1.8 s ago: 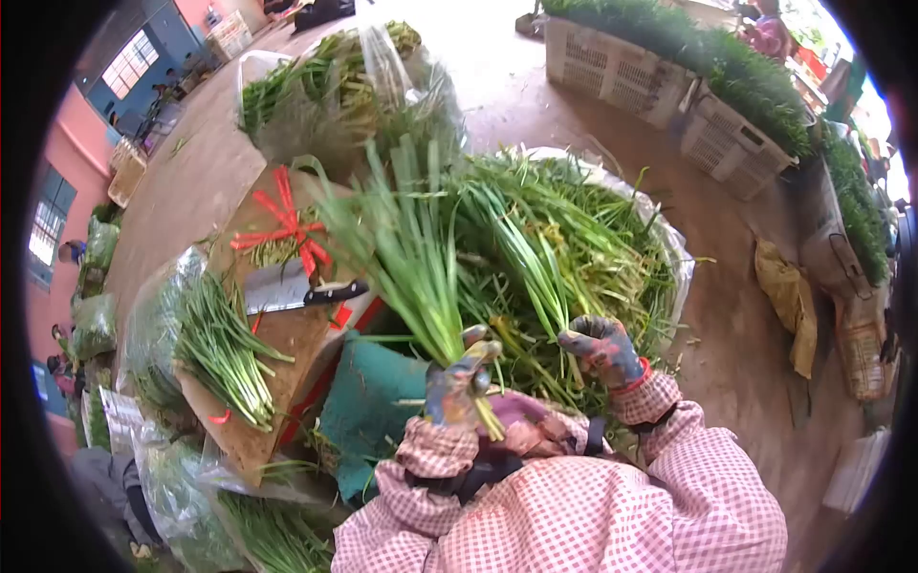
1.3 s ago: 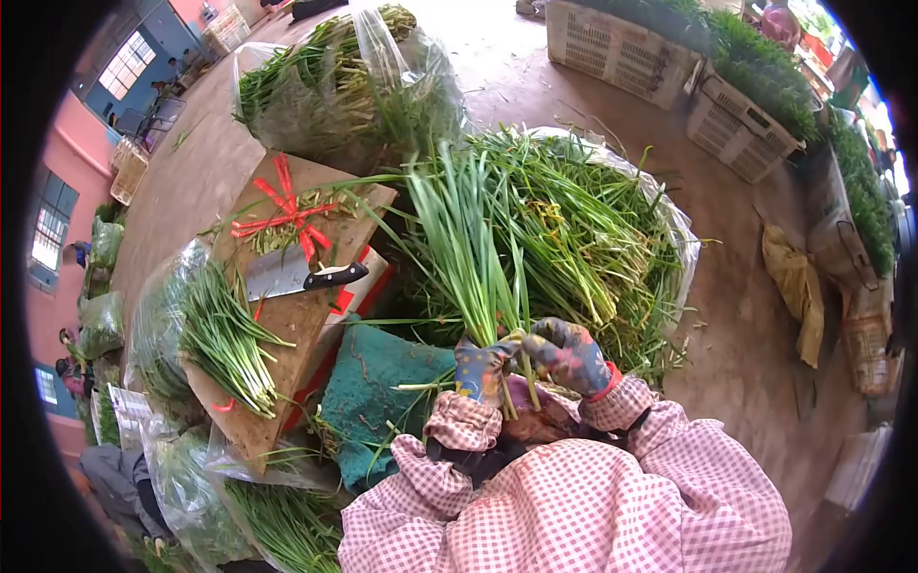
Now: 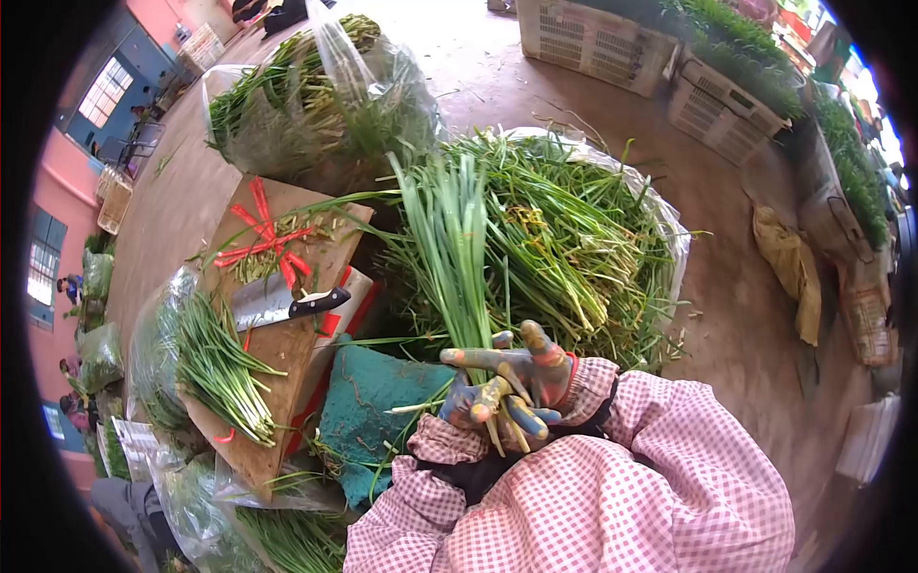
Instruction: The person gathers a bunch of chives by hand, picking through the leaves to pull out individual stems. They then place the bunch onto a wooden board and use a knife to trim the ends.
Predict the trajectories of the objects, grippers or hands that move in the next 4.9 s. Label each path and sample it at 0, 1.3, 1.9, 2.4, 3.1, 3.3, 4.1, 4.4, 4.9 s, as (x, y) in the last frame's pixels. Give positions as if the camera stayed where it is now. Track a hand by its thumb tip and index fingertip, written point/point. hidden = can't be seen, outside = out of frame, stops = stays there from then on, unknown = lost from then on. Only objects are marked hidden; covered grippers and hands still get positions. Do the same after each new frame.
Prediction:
bunch of green chives: (459, 272) (432, 297) (402, 311) (397, 309) (401, 306) (410, 301) (391, 302) (393, 300) (421, 292)
left hand: (471, 358)/(507, 341) (478, 354)/(467, 330) (447, 346)/(444, 329) (445, 343)/(451, 342) (433, 350)/(441, 335) (441, 350)/(449, 338) (444, 337)/(442, 333) (438, 337)/(444, 333) (470, 347)/(462, 335)
right hand: (532, 324)/(451, 359) (509, 332)/(494, 336) (673, 333)/(655, 320) (544, 398)/(553, 393) (534, 414)/(542, 417) (558, 372)/(551, 379) (576, 329)/(562, 333) (634, 345)/(638, 344) (521, 367)/(516, 374)

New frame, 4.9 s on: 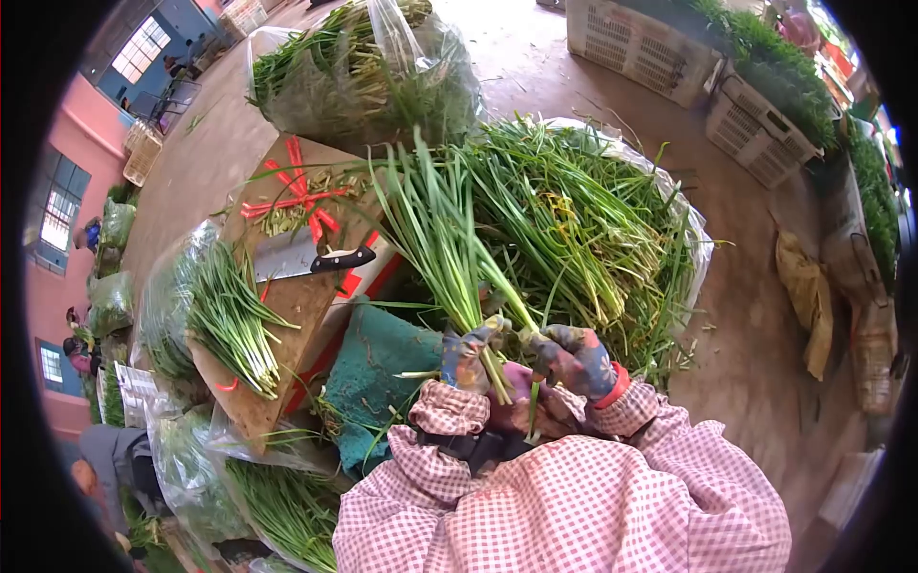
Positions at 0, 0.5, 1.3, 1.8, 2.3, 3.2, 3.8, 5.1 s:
bunch of green chives: (446, 261) (462, 260) (465, 255) (471, 264) (444, 256) (366, 265) (437, 267) (432, 268)
left hand: (487, 320)/(481, 309) (504, 317)/(512, 309) (491, 330)/(498, 306) (516, 333)/(504, 312) (483, 315)/(490, 292) (435, 347)/(443, 304) (468, 322)/(479, 310) (471, 320)/(474, 300)
right hand: (536, 343)/(530, 351) (522, 361)/(533, 362) (499, 326)/(504, 313) (568, 256)/(560, 265) (531, 384)/(521, 380) (599, 313)/(576, 317) (522, 345)/(512, 341) (523, 361)/(528, 351)

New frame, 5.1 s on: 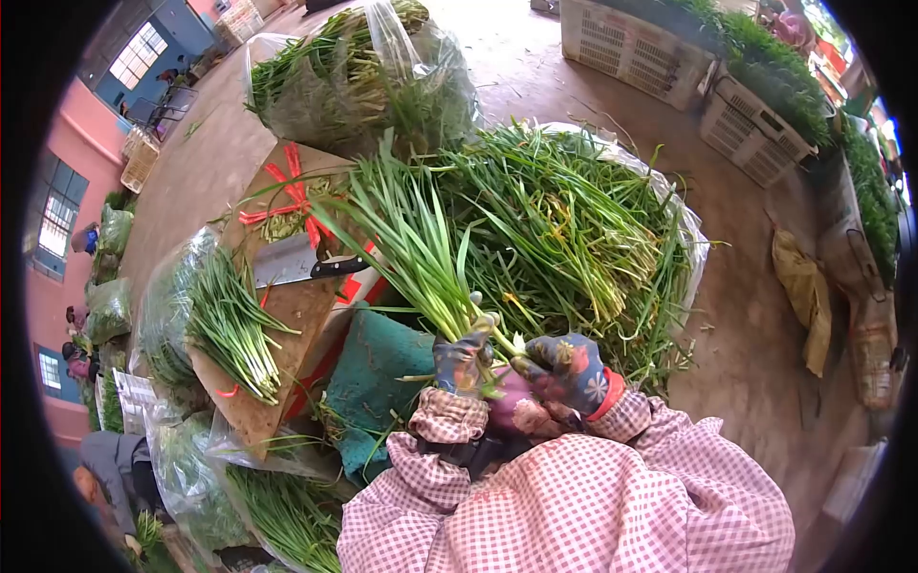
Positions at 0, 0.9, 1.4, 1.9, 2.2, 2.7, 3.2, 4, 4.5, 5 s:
bunch of green chives: (432, 272) (395, 279) (449, 326) (372, 314) (355, 302) (379, 285) (392, 275) (428, 267) (469, 274) (429, 287)
left hand: (471, 322)/(473, 303) (431, 342)/(444, 300) (473, 481)/(485, 414) (418, 447)/(435, 409) (419, 406)/(423, 370) (424, 360)/(438, 339) (433, 347)/(454, 328) (477, 332)/(481, 311) (506, 335)/(506, 329) (475, 326)/(485, 318)
right hand: (523, 362)/(529, 352) (597, 341)/(605, 343) (663, 299)/(641, 314) (563, 336)/(581, 334) (583, 294)/(596, 261) (607, 261)/(610, 247) (584, 280)/(596, 275) (535, 344)/(538, 343) (552, 340)/(544, 340) (653, 311)/(638, 306)

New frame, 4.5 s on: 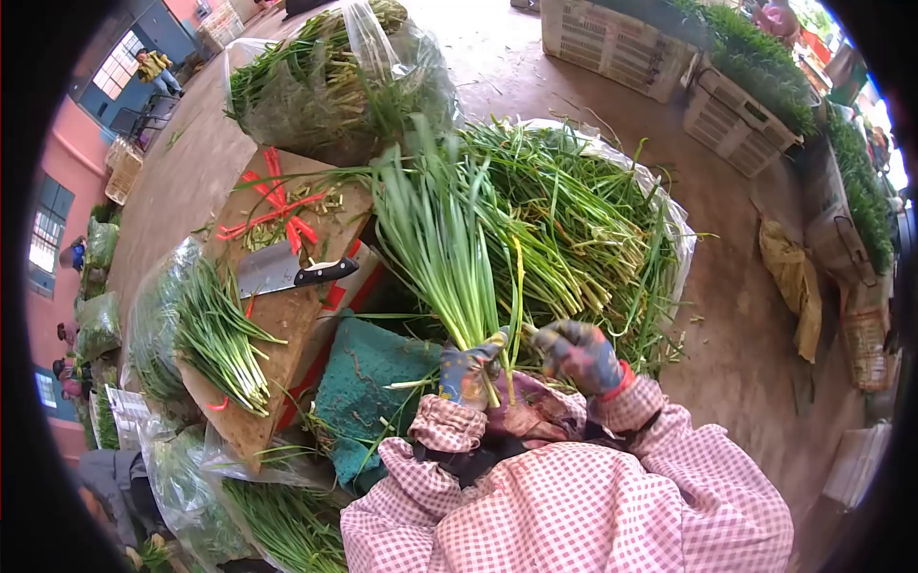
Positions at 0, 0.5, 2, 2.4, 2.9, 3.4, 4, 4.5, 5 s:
bunch of green chives: (453, 276) (414, 291) (418, 289) (418, 278) (323, 305) (333, 299) (266, 318) (323, 300) (320, 307)
left hand: (494, 337)/(494, 330) (462, 329)/(471, 320) (464, 335)/(473, 320) (459, 341)/(470, 333) (344, 391)/(358, 308) (379, 379)/(380, 309) (361, 393)/(362, 385) (372, 368)/(384, 340) (380, 375)/(388, 341)
right hand: (541, 341)/(533, 341) (642, 307)/(627, 303) (624, 352)/(631, 341) (523, 380)/(524, 373) (560, 309)/(570, 296) (597, 266)/(594, 247) (571, 262)/(566, 264) (562, 281)/(580, 247) (496, 349)/(484, 336)

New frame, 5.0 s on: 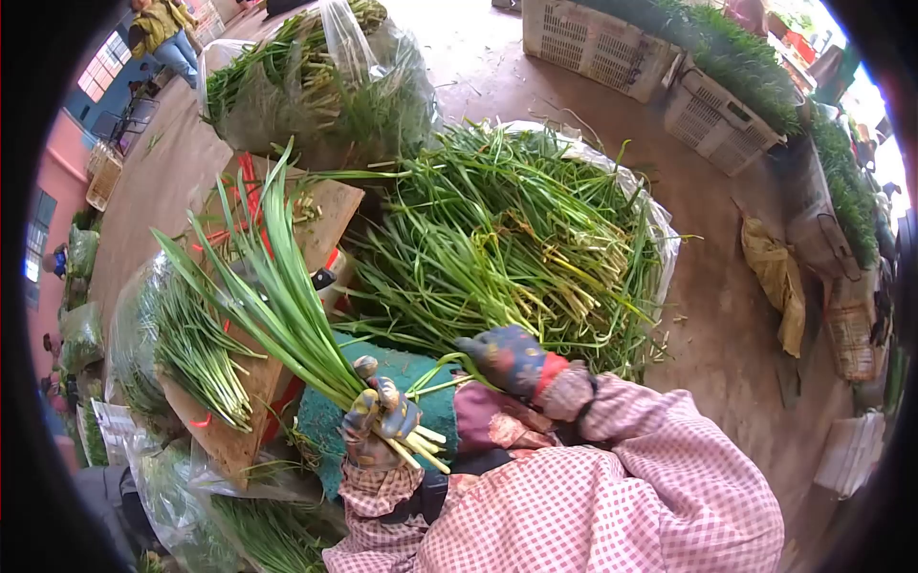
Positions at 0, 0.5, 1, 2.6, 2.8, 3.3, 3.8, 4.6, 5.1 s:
bunch of green chives: (297, 327) (291, 339) (367, 313) (395, 293) (355, 305) (271, 363) (270, 389) (308, 332) (282, 352)
left hand: (363, 396)/(370, 360) (354, 415)/(362, 371) (436, 361)/(434, 334) (453, 349)/(451, 336) (429, 348)/(412, 320) (328, 431)/(325, 356) (331, 443)/(319, 367) (375, 401)/(384, 357) (351, 415)/(354, 364)
right hand: (479, 360)/(467, 346) (519, 328)/(535, 319) (526, 344)/(517, 339) (496, 334)/(487, 330) (539, 313)/(536, 313) (673, 304)/(675, 299) (472, 338)/(471, 297) (509, 388)/(498, 370) (596, 325)/(600, 310)

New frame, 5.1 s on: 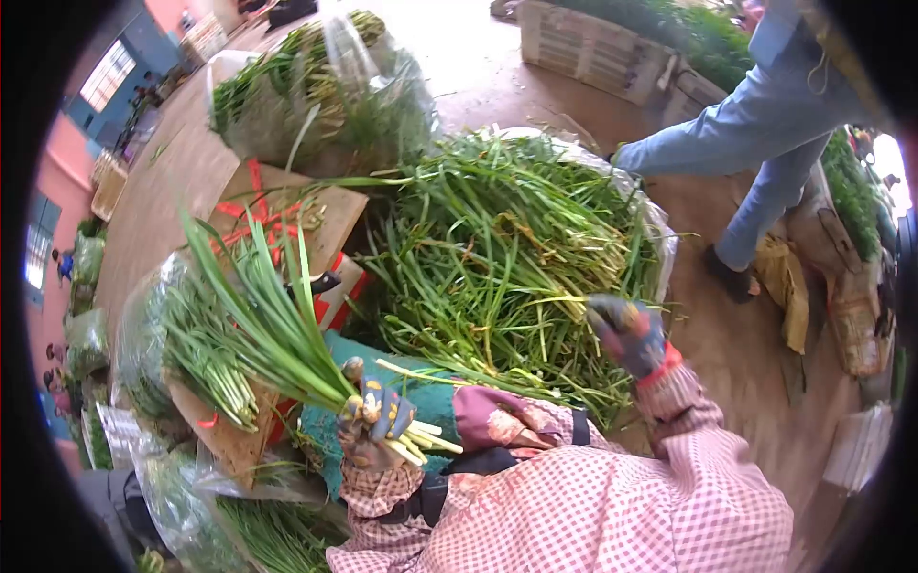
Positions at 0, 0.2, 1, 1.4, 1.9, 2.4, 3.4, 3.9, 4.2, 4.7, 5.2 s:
bunch of green chives: (287, 344) (288, 337) (282, 343) (305, 339) (315, 340) (309, 340) (400, 284) (390, 288) (354, 307) (365, 301) (337, 307)
left hand: (351, 405)/(355, 357) (355, 406)/(364, 362) (353, 399)/(358, 363) (367, 392)/(374, 365) (382, 391)/(387, 363) (376, 385)/(382, 361) (440, 336)/(447, 327) (444, 337)/(454, 337) (424, 327)/(429, 327) (426, 341)/(431, 332) (408, 336)/(392, 312)
right hand: (591, 321)/(595, 306) (567, 311)/(570, 272) (578, 285)/(572, 296) (653, 349)/(657, 335) (562, 330)/(576, 328) (585, 296)/(576, 307) (495, 386)/(497, 380) (472, 312)/(465, 318) (535, 343)/(522, 344) (471, 371)/(467, 342) (537, 370)/(551, 368)

